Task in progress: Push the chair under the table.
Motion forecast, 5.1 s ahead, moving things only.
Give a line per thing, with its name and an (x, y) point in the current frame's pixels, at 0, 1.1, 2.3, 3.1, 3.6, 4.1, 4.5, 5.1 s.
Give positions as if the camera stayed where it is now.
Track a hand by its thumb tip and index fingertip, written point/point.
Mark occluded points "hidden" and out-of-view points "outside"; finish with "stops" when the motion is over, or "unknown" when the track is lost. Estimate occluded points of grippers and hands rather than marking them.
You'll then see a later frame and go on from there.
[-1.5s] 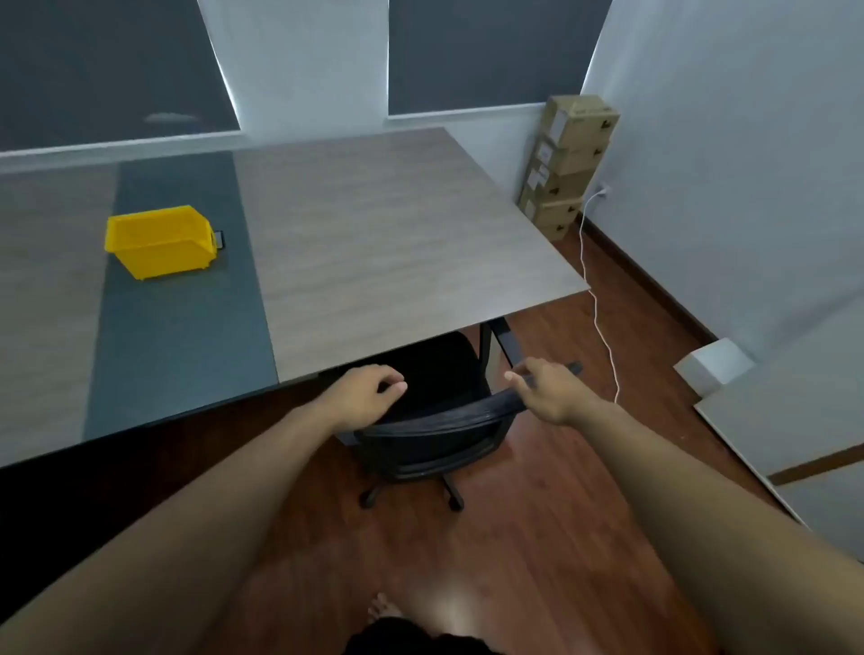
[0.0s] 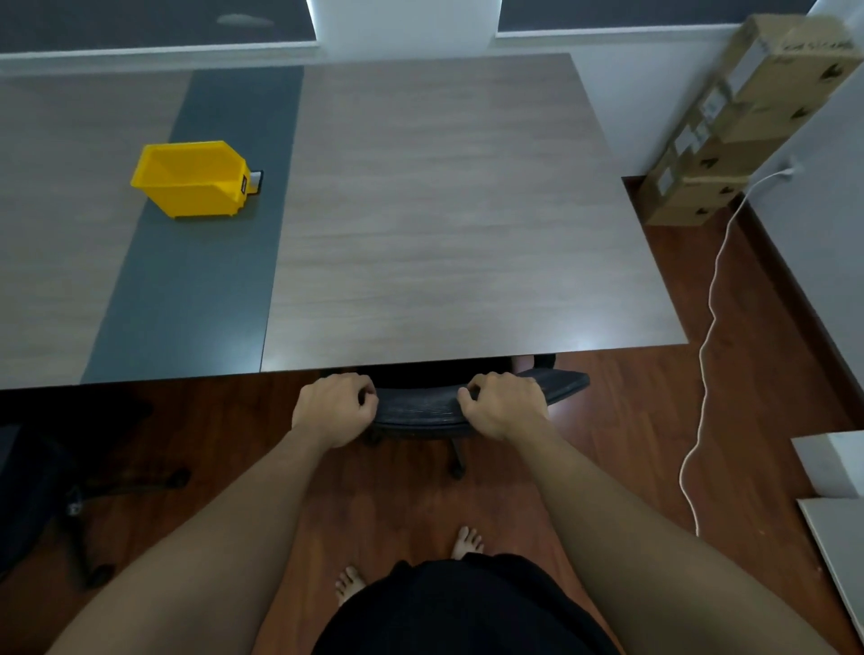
black office chair: (34, 486) (34, 486) (34, 486) outside outside outside outside outside
left hand: (369, 393)/(371, 395) (263, 421)/(252, 409) outside outside outside outside outside outside
right hand: (463, 388)/(475, 393) (361, 377)/(382, 357) outside outside outside outside outside outside

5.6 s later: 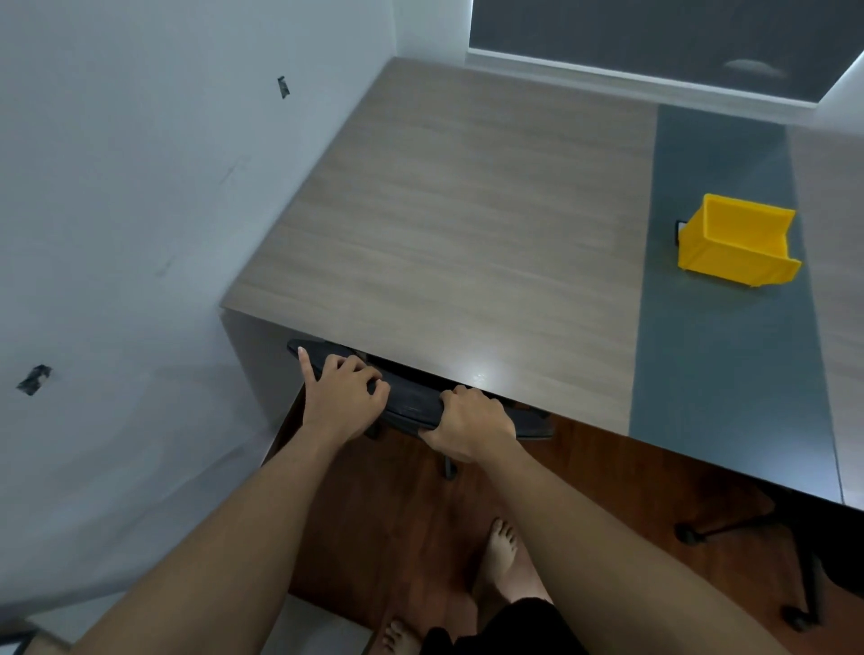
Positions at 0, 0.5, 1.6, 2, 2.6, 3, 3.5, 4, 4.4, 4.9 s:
black office chair: (412, 401) (411, 399) (386, 394) stops
left hand: (380, 378)/(378, 384) (379, 376)/(379, 382) (638, 461)/(625, 429) (709, 454)/(687, 422) (717, 428)/(705, 392) (705, 433)/(700, 398) (702, 424)/(700, 388) (705, 410)/(701, 375) (705, 410)/(701, 375) (712, 410)/(706, 376)
right hand: (417, 426)/(443, 407) (416, 430)/(443, 405) (787, 535)/(775, 513) (826, 489)/(830, 465) (754, 441)/(774, 417) (750, 446)/(774, 419) (749, 436)/(773, 409) (748, 421)/(772, 395) stops

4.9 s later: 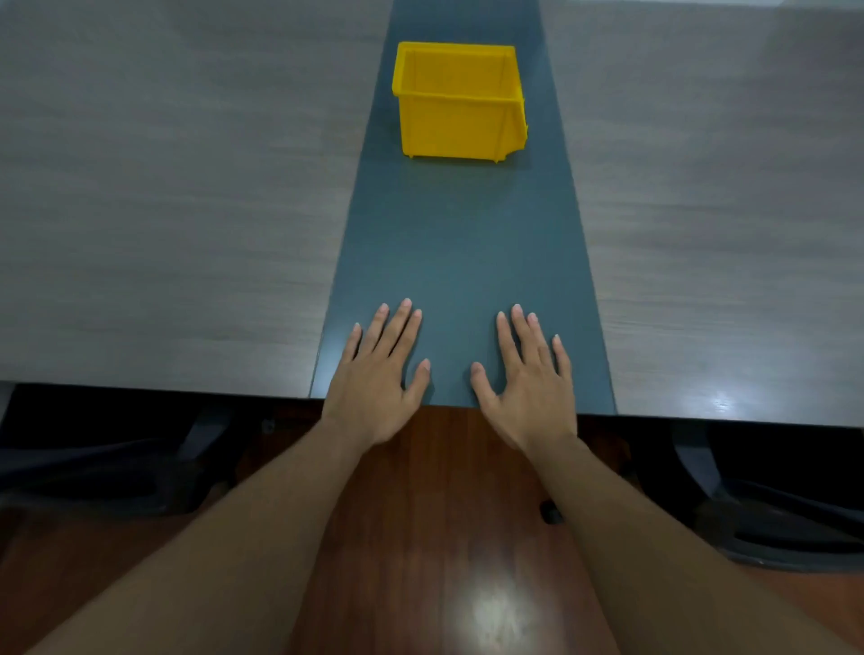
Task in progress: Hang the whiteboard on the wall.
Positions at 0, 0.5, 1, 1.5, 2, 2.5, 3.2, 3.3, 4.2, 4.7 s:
left hand: (424, 361)/(413, 310) (313, 395)/(278, 298) unknown
right hand: (479, 364)/(509, 314) (417, 382)/(475, 302) unknown

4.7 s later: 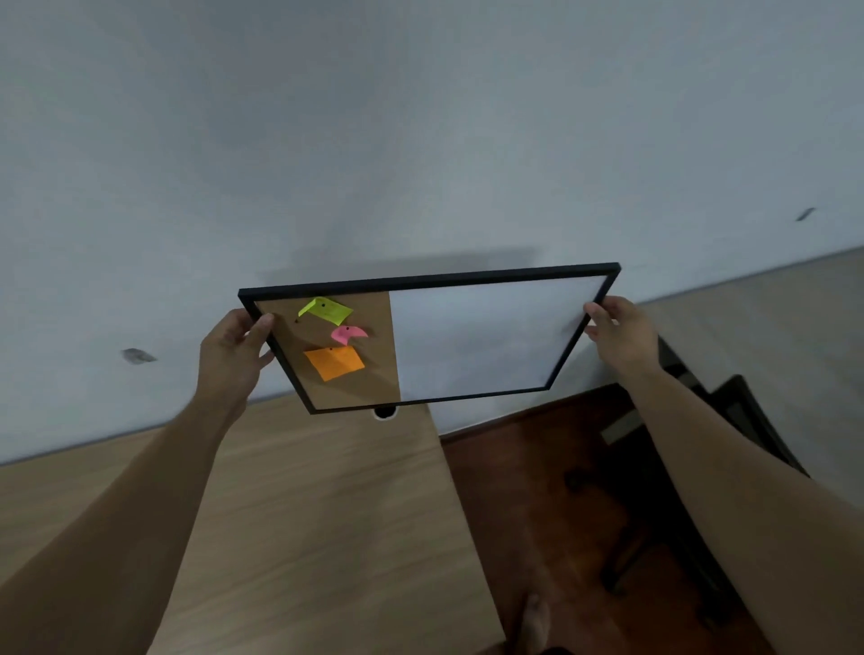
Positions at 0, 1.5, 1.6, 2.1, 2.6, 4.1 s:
whiteboard with cork panel and sticky notes: (432, 340) (707, 288) (711, 288) (709, 282) (693, 272) (696, 259)
left hand: (270, 320)/(275, 319) (656, 229)/(654, 229) (660, 230)/(658, 230) (660, 243)/(654, 245) (657, 257)/(647, 253) (667, 269)/(666, 274)
right hand: (590, 305)/(588, 307) outside outside (840, 250)/(848, 245) (807, 228)/(815, 224) (732, 271)/(750, 275)

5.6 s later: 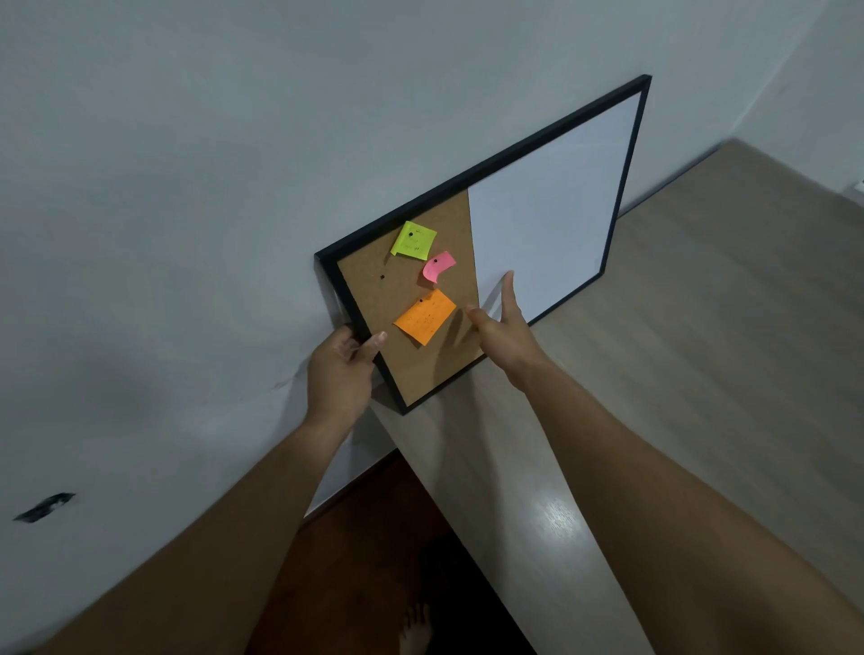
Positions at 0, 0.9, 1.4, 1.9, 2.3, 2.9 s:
whiteboard with cork panel and sticky notes: (493, 243) (489, 259) (482, 260) (482, 260) (482, 260) hidden
left hand: (382, 335)/(382, 334) (401, 392)/(378, 381) (574, 466)/(545, 417) outside unknown
right hand: (462, 297)/(516, 269) (531, 368)/(570, 336) (695, 498)/(743, 462) outside unknown

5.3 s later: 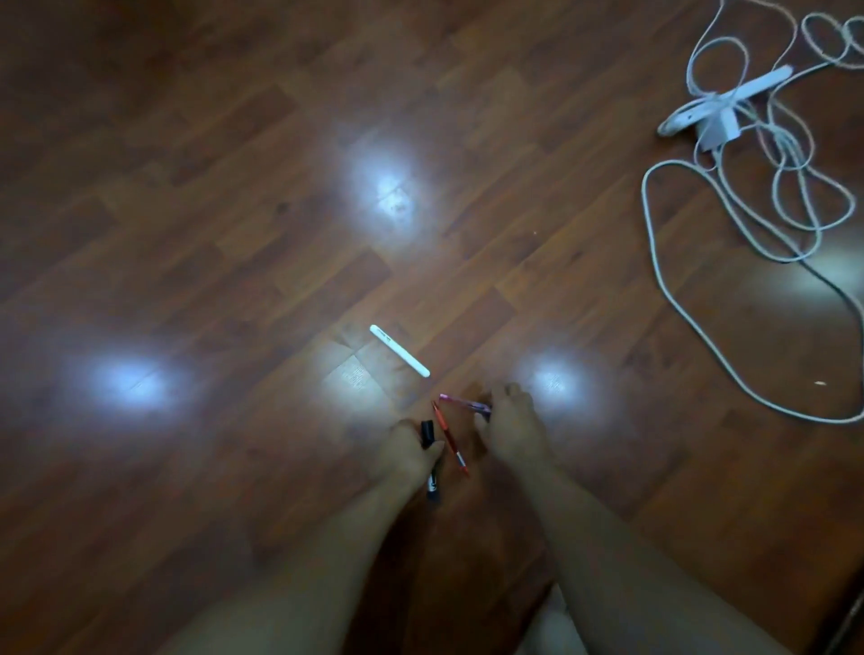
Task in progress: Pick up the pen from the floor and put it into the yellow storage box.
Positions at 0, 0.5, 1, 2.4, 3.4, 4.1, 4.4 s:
pink pen: (466, 404) (473, 423) hidden hidden hidden hidden hidden

